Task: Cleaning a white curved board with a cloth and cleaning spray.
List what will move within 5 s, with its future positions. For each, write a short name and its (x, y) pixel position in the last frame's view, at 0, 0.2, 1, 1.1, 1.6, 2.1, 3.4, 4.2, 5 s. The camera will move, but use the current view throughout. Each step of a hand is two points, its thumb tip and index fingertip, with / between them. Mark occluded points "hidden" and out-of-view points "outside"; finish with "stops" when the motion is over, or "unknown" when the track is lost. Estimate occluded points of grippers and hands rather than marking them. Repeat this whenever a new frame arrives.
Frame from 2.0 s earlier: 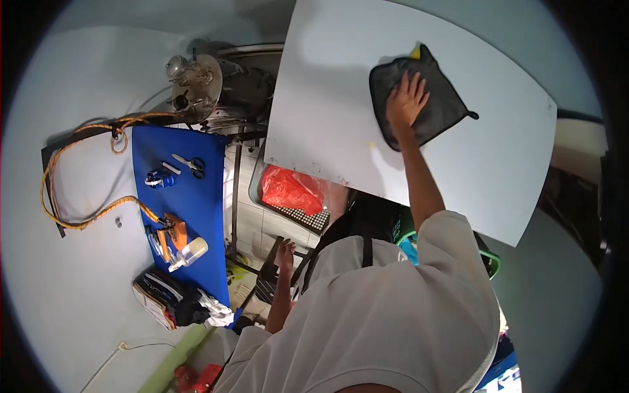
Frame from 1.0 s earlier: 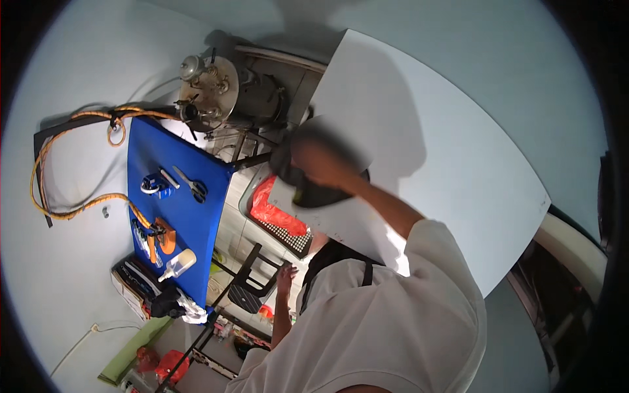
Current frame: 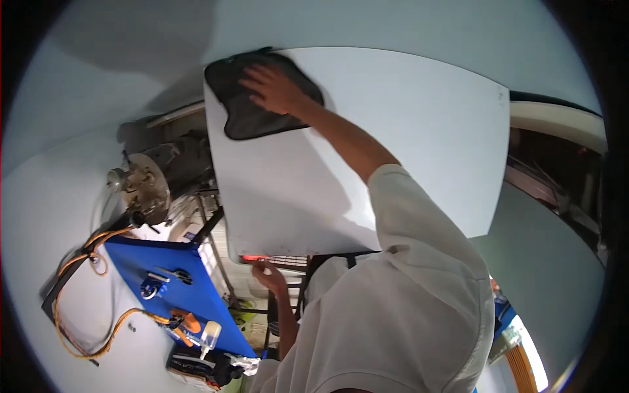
dark grey and yellow cleaning cloth: (260, 94) (371, 85) (424, 167) (447, 188) (239, 203) (414, 195) (466, 210) (480, 198) (493, 128)
left hand: (266, 259)/(260, 257) (261, 220)/(250, 214) (265, 187)/(242, 177) (265, 186)/(242, 174) (222, 224)/(204, 213) (271, 242)/(252, 231) (258, 225)/(240, 213) (338, 177)/(328, 154) (337, 184)/(323, 162)
right hand: (254, 98)/(245, 81) (365, 77)/(367, 58) (418, 165)/(432, 154) (442, 175)/(457, 172) (231, 231)/(216, 217) (407, 199)/(420, 186) (471, 209)/(482, 211) (478, 188)/(490, 187) (492, 115)/(503, 113)

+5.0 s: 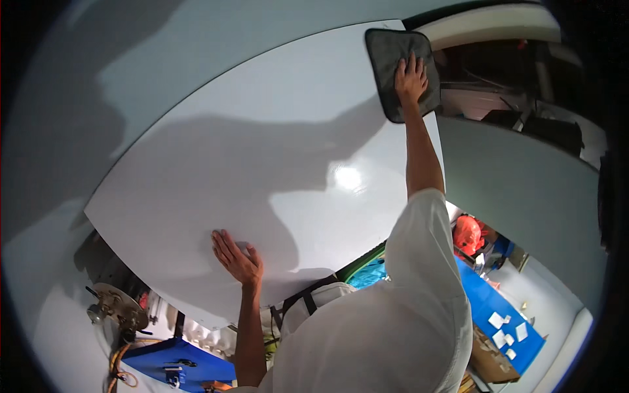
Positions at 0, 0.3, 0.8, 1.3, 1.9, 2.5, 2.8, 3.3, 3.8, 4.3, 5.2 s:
dark grey and yellow cleaning cloth: (402, 74) (384, 57) (162, 246) (189, 279) (124, 214) (135, 198) (258, 291) (148, 198) (156, 162) (264, 270) (188, 142)
left hand: (247, 242)/(223, 230) (251, 242)/(225, 230) (261, 237)/(236, 224) (267, 228)/(245, 213) (265, 228)/(244, 213) (266, 323)/(256, 322) (277, 334)/(268, 334) (297, 334)/(291, 334) (275, 333)/(272, 331) (281, 335)/(278, 332) (265, 325)/(257, 323)
right hand: (394, 60)/(408, 50) (354, 36)/(375, 26) (174, 269)/(154, 266) (207, 300)/(196, 301) (135, 234)/(120, 234) (148, 221)/(138, 216) (268, 302)/(256, 307) (167, 225)/(153, 216) (164, 172)/(154, 170) (272, 290)/(260, 282) (183, 150)/(170, 130)

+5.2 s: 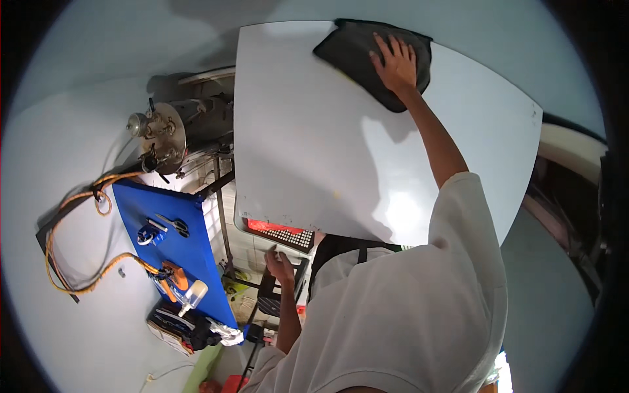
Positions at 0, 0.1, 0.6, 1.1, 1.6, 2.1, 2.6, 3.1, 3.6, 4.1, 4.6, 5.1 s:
dark grey and yellow cleaning cloth: (375, 61) (375, 62) (261, 95) (405, 73) (318, 172) (327, 199) (331, 208) (331, 208) (332, 197) stops
translucent spray bottle: (194, 296) (194, 296) (194, 296) (194, 296) (194, 296) (192, 283) (318, 297) (433, 250) (511, 218) (544, 202) (484, 266) (425, 136)
left hand: (279, 252)/(274, 246) (283, 242)/(272, 234) (298, 281)/(295, 278) (309, 263)/(305, 262) (210, 270)/(207, 287) (193, 263)/(181, 272) (335, 268)/(327, 242) (346, 237)/(345, 217) (317, 212)/(306, 197) (313, 212)/(304, 199) (313, 212)/(306, 202) (316, 217)/(308, 206)
right hand: (369, 62)/(373, 42) (356, 71)/(361, 51) (262, 108)/(249, 98) (406, 70)/(412, 55) (330, 187)/(318, 182) (335, 193)/(326, 175) (315, 261)/(315, 239) (457, 222)/(451, 213) (534, 205)/(527, 195) (563, 188)/(555, 180) (491, 240)/(487, 238) (412, 104)/(421, 98)

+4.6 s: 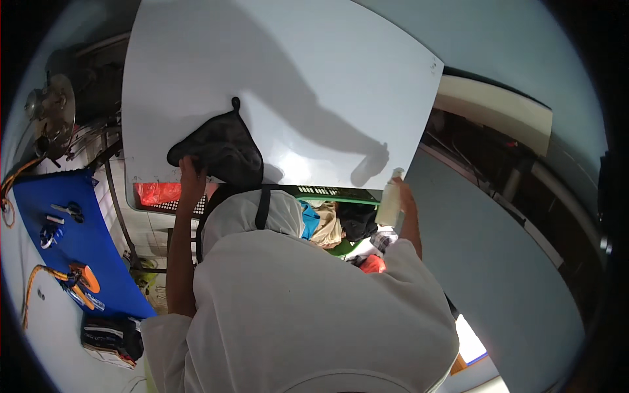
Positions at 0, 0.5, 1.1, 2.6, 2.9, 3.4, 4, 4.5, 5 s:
dark grey and yellow cleaning cloth: (220, 149) (222, 149) (232, 156) (224, 138) (229, 125) (225, 142) (205, 49) (198, 14) (184, 4)
translucent spray bottle: (390, 201) (319, 70) (197, 156) (96, 250) (85, 269) stops
left hand: (203, 167)/(195, 157) (206, 171)/(197, 160) (210, 174)/(201, 168) (110, 221)/(97, 228) (86, 242)/(76, 258) (123, 234)/(116, 251) (145, 164)/(132, 160) (142, 162)/(127, 169) (140, 163)/(128, 164)
right hand: (393, 177)/(388, 176) (307, 43)/(317, 40) (177, 146)/(177, 128) (211, 176)/(210, 155) (236, 172)/(234, 160) (209, 158)/(198, 145) (174, 56)/(171, 33) (164, 42)/(158, 28) (160, 35)/(155, 26)

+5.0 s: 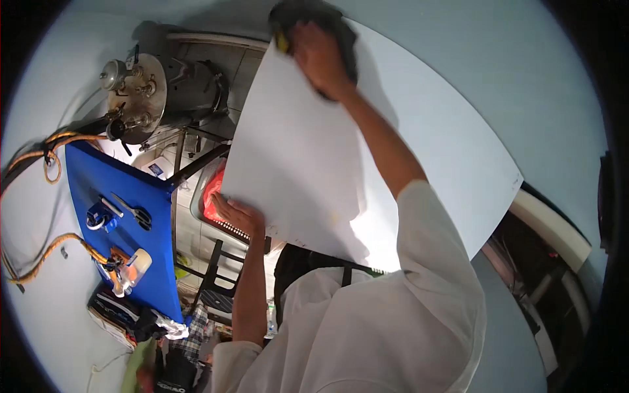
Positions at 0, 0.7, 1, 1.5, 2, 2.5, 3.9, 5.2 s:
dark grey and yellow cleaning cloth: (316, 44) (276, 180) (331, 40) (320, 39) (372, 74) (407, 90) (348, 147) (331, 184)
left hand: (232, 199)/(216, 193) (234, 201)/(219, 193) (234, 200)/(219, 193) (235, 199)/(217, 193) (234, 197)/(215, 191) (235, 195)/(216, 189) (233, 189)/(212, 186) (196, 186)/(201, 165)
right hand: (289, 75)/(284, 60) (269, 199)/(256, 185) (297, 64)/(298, 47) (281, 61)/(286, 41) (345, 67)/(358, 50) (392, 74)/(403, 63) (337, 166)/(342, 148) (310, 190)/(320, 177)

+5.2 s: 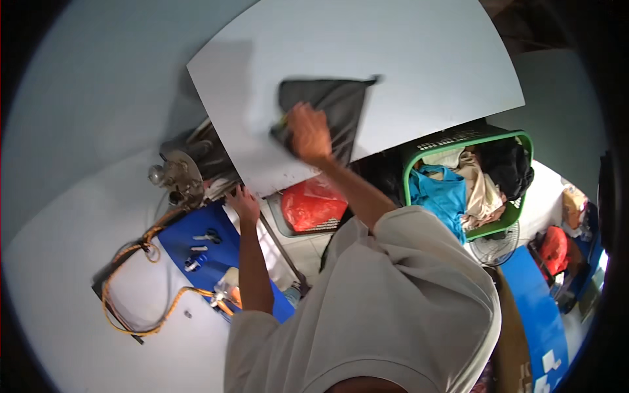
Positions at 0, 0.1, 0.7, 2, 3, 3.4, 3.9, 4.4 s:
dark grey and yellow cleaning cloth: (322, 118) (276, 152) (484, 86) (491, 92) (495, 82) (264, 165) (486, 49) (256, 141)
left hand: (249, 200)/(242, 184) (226, 193)/(235, 185) (270, 185)/(252, 184) (271, 186)/(256, 177) (282, 191)/(264, 186) (276, 201)/(258, 197) (270, 148)/(245, 151) (269, 155)/(246, 162)
right hand: (297, 131)/(295, 117) (264, 177)/(256, 163) (465, 71)/(486, 66) (483, 80)/(501, 79) (486, 65)/(498, 64) (263, 191)/(254, 186) (470, 33)/(483, 30) (267, 163)/(257, 162)

